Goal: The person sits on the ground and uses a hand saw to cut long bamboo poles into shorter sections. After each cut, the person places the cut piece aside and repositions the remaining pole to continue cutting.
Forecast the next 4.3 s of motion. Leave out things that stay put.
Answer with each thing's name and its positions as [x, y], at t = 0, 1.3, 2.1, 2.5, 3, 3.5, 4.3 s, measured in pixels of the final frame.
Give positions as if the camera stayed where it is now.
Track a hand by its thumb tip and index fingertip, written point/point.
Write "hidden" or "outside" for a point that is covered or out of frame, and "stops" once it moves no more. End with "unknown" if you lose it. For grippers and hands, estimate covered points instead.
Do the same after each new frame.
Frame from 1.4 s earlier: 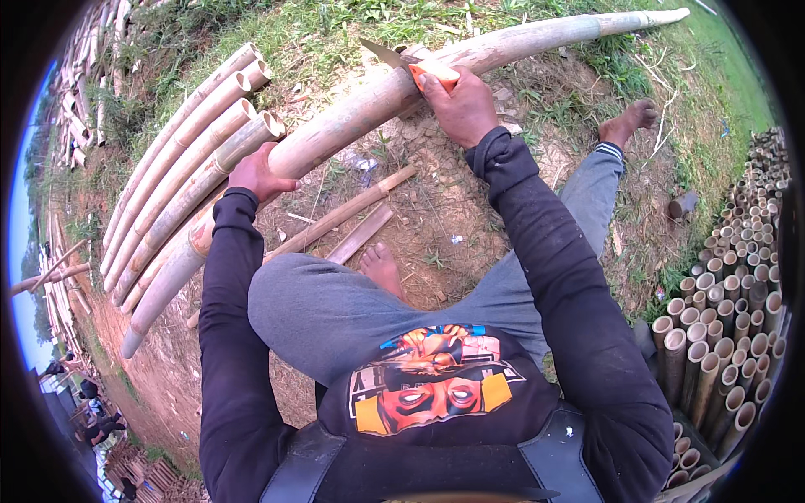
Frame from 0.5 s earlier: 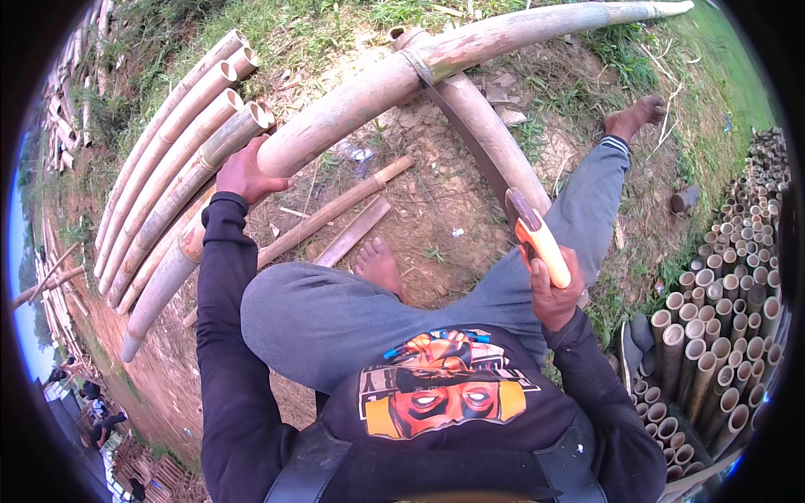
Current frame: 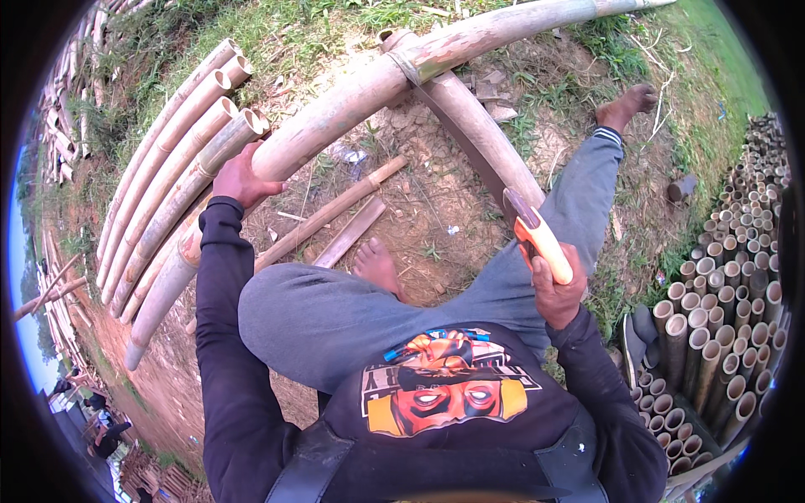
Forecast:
hand saw with orange handle: [508, 201] [481, 139] [453, 105] [449, 102] [445, 121] [458, 107] [468, 112]
long bamboo pole: [371, 88] [368, 86] [366, 94] [364, 93] [325, 119] [329, 117] [347, 107]
left hand: [282, 188]/[257, 143] [283, 187]/[258, 143] [285, 188]/[262, 146] [287, 186]/[264, 148] [300, 180]/[276, 146] [302, 179]/[277, 145] [294, 185]/[268, 146]
right hand: [527, 243]/[533, 231] [512, 197]/[517, 185] [478, 146]/[495, 115] [481, 138]/[490, 115] [486, 124]/[477, 108] [503, 110]/[494, 89] [479, 142]/[487, 147]

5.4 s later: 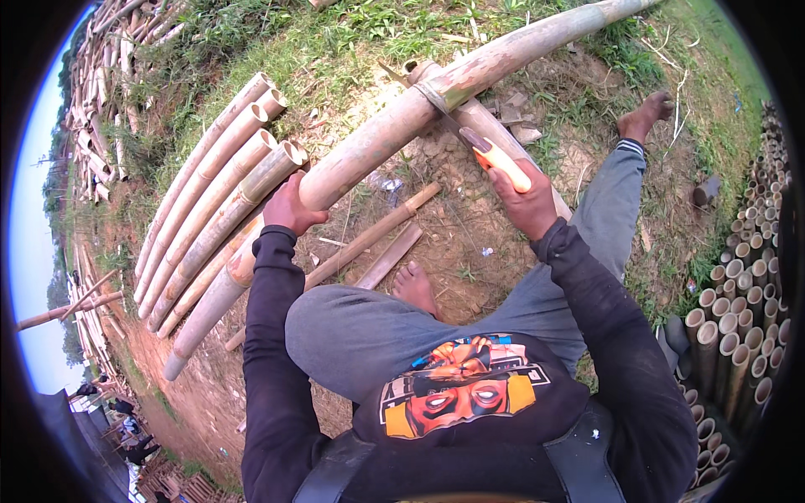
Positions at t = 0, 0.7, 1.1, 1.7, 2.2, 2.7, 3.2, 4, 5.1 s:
hand saw with orange handle: [473, 138] [432, 96] [495, 170] [476, 149] [508, 191] [529, 211] [517, 199] [441, 110] [502, 179]
long bamboo pole: [396, 123] [395, 127] [399, 120] [402, 120] [401, 121] [403, 121] [402, 121] [400, 119] [469, 56]
right hand: [491, 174]/[495, 170] [456, 133]/[461, 130] [508, 202]/[511, 200] [495, 187]/[498, 184] [517, 219]/[521, 219] [534, 243]/[540, 239] [523, 235]/[529, 232] [463, 150]/[471, 152] [510, 214]/[517, 209]

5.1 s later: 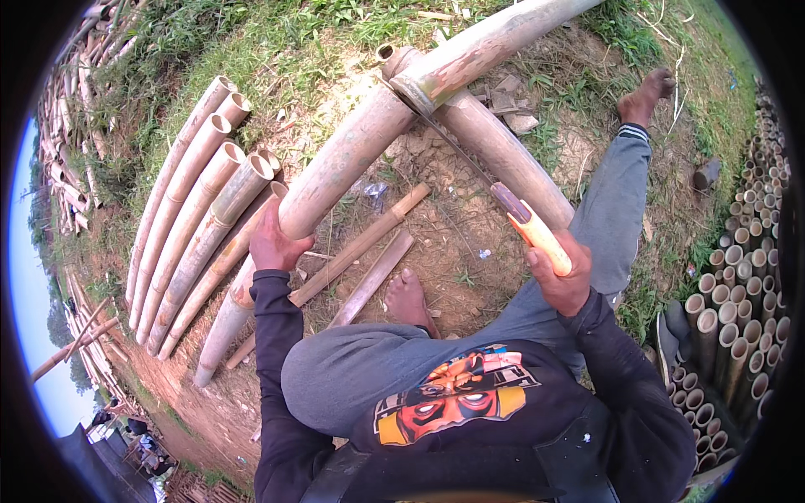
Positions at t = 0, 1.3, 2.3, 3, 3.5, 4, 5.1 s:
hand saw with orange handle: [507, 199] [459, 207] stops
long bamboo pole: [465, 58] [465, 58] [465, 58] [465, 58] [465, 58] [465, 58] [573, 15]
short greenish bamboo section: hidden [309, 319] [297, 329] [177, 244] [183, 233] [174, 236] [173, 255]
left hand: [310, 235]/[279, 198] [371, 311]/[356, 271] [275, 334]/[285, 320] [172, 265]/[173, 274] [225, 208]/[197, 230] [277, 134]/[231, 126] [360, 161]/[329, 111]
right hand: [515, 234]/[522, 226] [483, 213]/[489, 202] [499, 204]/[502, 200] [254, 139]/[255, 122] [320, 132]/[329, 113] [381, 247]/[379, 232] [487, 215]/[488, 200]

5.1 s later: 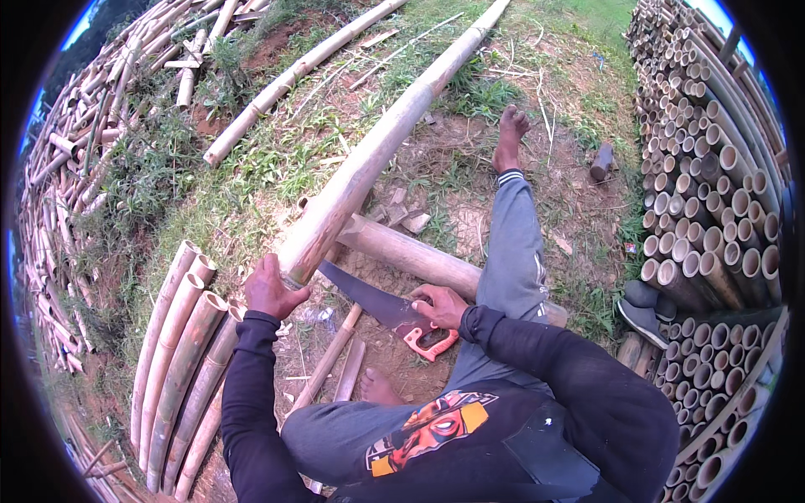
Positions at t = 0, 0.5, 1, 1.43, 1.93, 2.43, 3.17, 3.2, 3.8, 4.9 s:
long bamboo pole: [384, 141] [288, 267] [290, 309] [276, 330] [310, 270] stops
split bamboo measuring strip: [348, 375] [348, 375] [348, 375] [348, 375] [310, 471] [270, 447] [225, 430] [224, 429] [227, 406] [233, 395]
left hand: [304, 294]/[273, 261] outside [212, 477]/[216, 462] [215, 459]/[229, 454] [347, 436]/[338, 431] [297, 393]/[293, 389] [279, 351]/[257, 347] [279, 350]/[257, 346] [274, 326]/[259, 329] [273, 322]/[263, 318]
right hand: [413, 304]/[412, 293] [318, 214]/[299, 221] [335, 389]/[335, 373] [398, 362]/[395, 345] [375, 364]/[356, 348] [340, 330]/[321, 314] [300, 298]/[282, 281] [300, 297]/[281, 280] [303, 269]/[287, 254] [316, 269]/[294, 252]

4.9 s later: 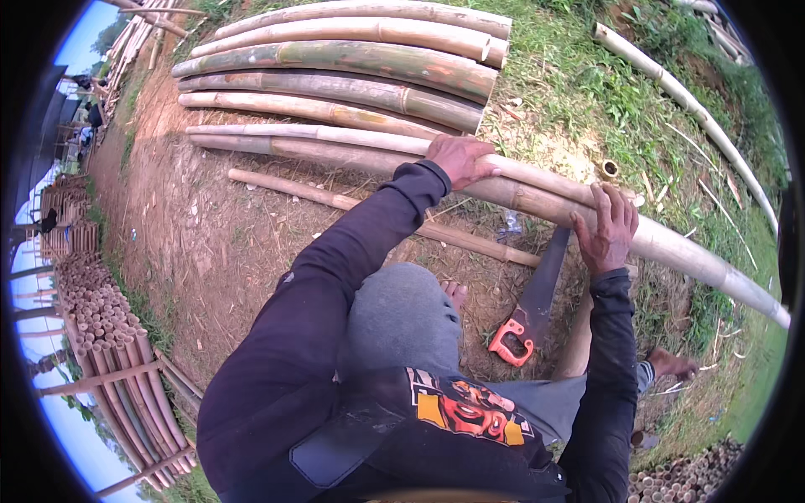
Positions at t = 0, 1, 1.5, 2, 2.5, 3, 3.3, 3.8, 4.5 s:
hand saw with orange handle: [538, 296] [565, 383] [621, 295] [623, 289] [620, 313] [627, 257] [627, 258] [611, 255] [594, 311]
long bamboo pole: [528, 201] [528, 201] [528, 201] [528, 201] [528, 201] [528, 201] [528, 201] [545, 192] [538, 188]
split bamboo measuring strip: [384, 142] [431, 160] [426, 157] [429, 158] [431, 156] [430, 228] [348, 236] [458, 293] [458, 293]
left hand: [498, 173]/[490, 153] [489, 155]/[484, 133] [488, 154]/[483, 132] [490, 158]/[482, 133] [490, 160]/[483, 134] [425, 226]/[429, 201] [431, 235]/[443, 206] [467, 197]/[484, 152] [463, 196]/[477, 153]
right hand: [576, 219]/[592, 193] [549, 434]/[560, 429] [600, 344]/[619, 337] [613, 335]/[631, 321] [615, 342]/[637, 330] [621, 302]/[635, 291] [620, 302]/[634, 291] [601, 302]/[621, 291] [582, 355]/[603, 344]

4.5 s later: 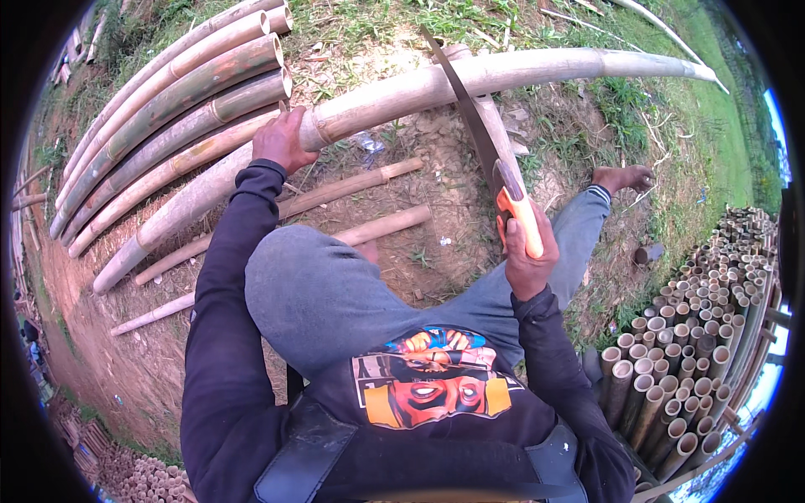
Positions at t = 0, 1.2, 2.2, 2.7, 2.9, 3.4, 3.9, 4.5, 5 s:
hand saw with orange handle: [493, 163] [461, 78] [496, 155] [510, 205] [456, 66] [466, 86] [485, 142] [477, 117] [504, 191]
long bamboo pole: [377, 102] [394, 97] [385, 100] stops
left hand: [312, 154]/[301, 110] [325, 149]/[310, 103] [329, 147]/[315, 102] stops
right hand: [509, 210]/[523, 186] [466, 128]/[477, 124] [506, 211]/[514, 205] [516, 252]/[523, 242] [474, 111]/[481, 110] [486, 139]/[493, 136] [500, 188]/[506, 186] [495, 169]/[500, 166] [511, 235]/[517, 230]

